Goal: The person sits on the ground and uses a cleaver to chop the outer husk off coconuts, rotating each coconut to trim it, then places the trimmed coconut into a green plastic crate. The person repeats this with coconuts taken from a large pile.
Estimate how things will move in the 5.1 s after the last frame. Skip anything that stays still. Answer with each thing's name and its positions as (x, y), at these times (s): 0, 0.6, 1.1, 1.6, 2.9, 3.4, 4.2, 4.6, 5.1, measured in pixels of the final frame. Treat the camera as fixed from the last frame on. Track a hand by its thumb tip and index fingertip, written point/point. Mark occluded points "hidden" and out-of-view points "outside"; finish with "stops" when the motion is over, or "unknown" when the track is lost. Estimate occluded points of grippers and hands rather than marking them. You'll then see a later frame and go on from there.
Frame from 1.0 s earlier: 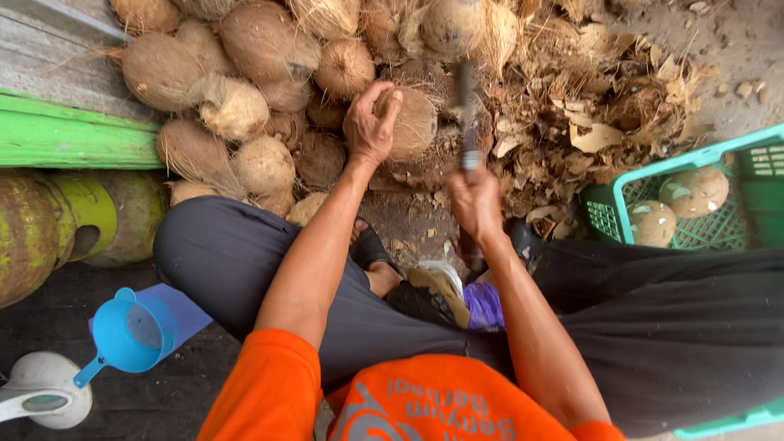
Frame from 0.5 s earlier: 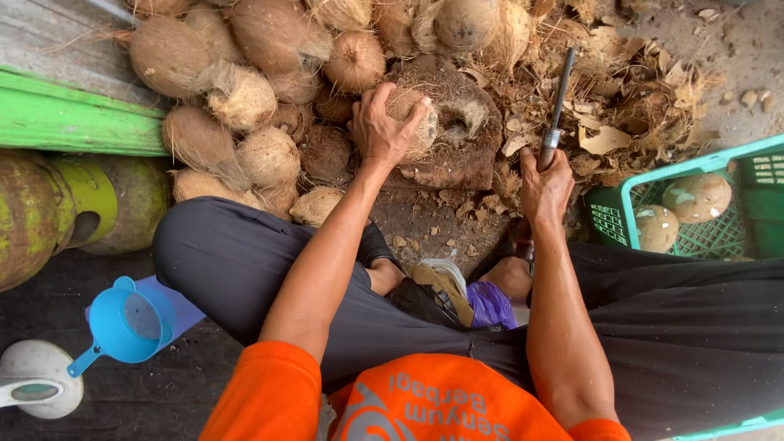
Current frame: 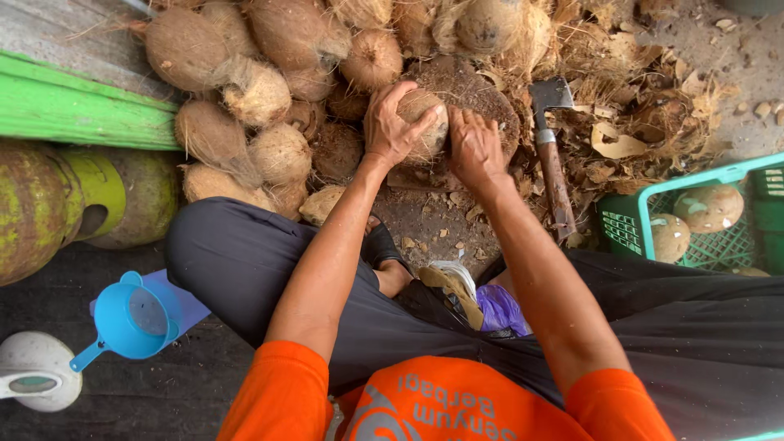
brown husked coconut: (418, 125) (429, 93) (428, 91) (423, 112) (432, 115) (431, 120) (431, 120) (430, 124) (420, 126)
wooden-handled cleaver: (548, 145) (548, 145) (548, 145) (548, 145) (496, 165) (494, 161) (480, 157) stops
left hand: (438, 110)/(418, 87) (444, 62)/(434, 59) (452, 87)/(412, 35) (437, 86)/(391, 55) (432, 75)/(417, 98) (431, 80)/(413, 103) (431, 74)/(415, 98) (436, 83)/(421, 106) (406, 87)/(396, 93)
right hand: (467, 139)/(452, 95) (449, 184)/(454, 200) (484, 261)/(483, 250) unknown

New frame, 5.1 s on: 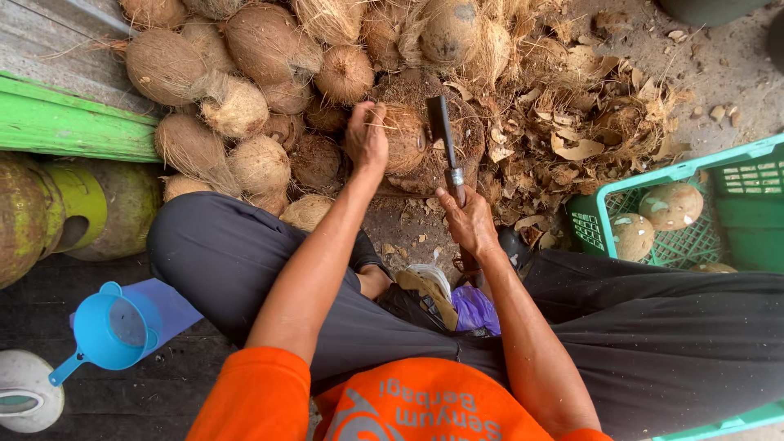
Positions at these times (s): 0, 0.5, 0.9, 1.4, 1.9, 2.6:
brown husked coconut: (398, 138) (399, 132) (402, 131) (406, 129) (401, 134) (414, 128)
wooden-handled cleaver: (453, 170) (455, 160) (451, 158) (462, 150) (473, 157) (478, 157)
left hand: (383, 102)/(375, 108) (378, 92)/(384, 105) (379, 94)/(387, 109) (392, 95)/(396, 113) (404, 100)/(386, 114) (404, 90)/(402, 100)
right hand: (440, 189)/(451, 208) (441, 184)/(441, 200) (438, 181)/(442, 200) (438, 176)/(446, 194) (455, 176)/(462, 182) (457, 170)/(464, 187)

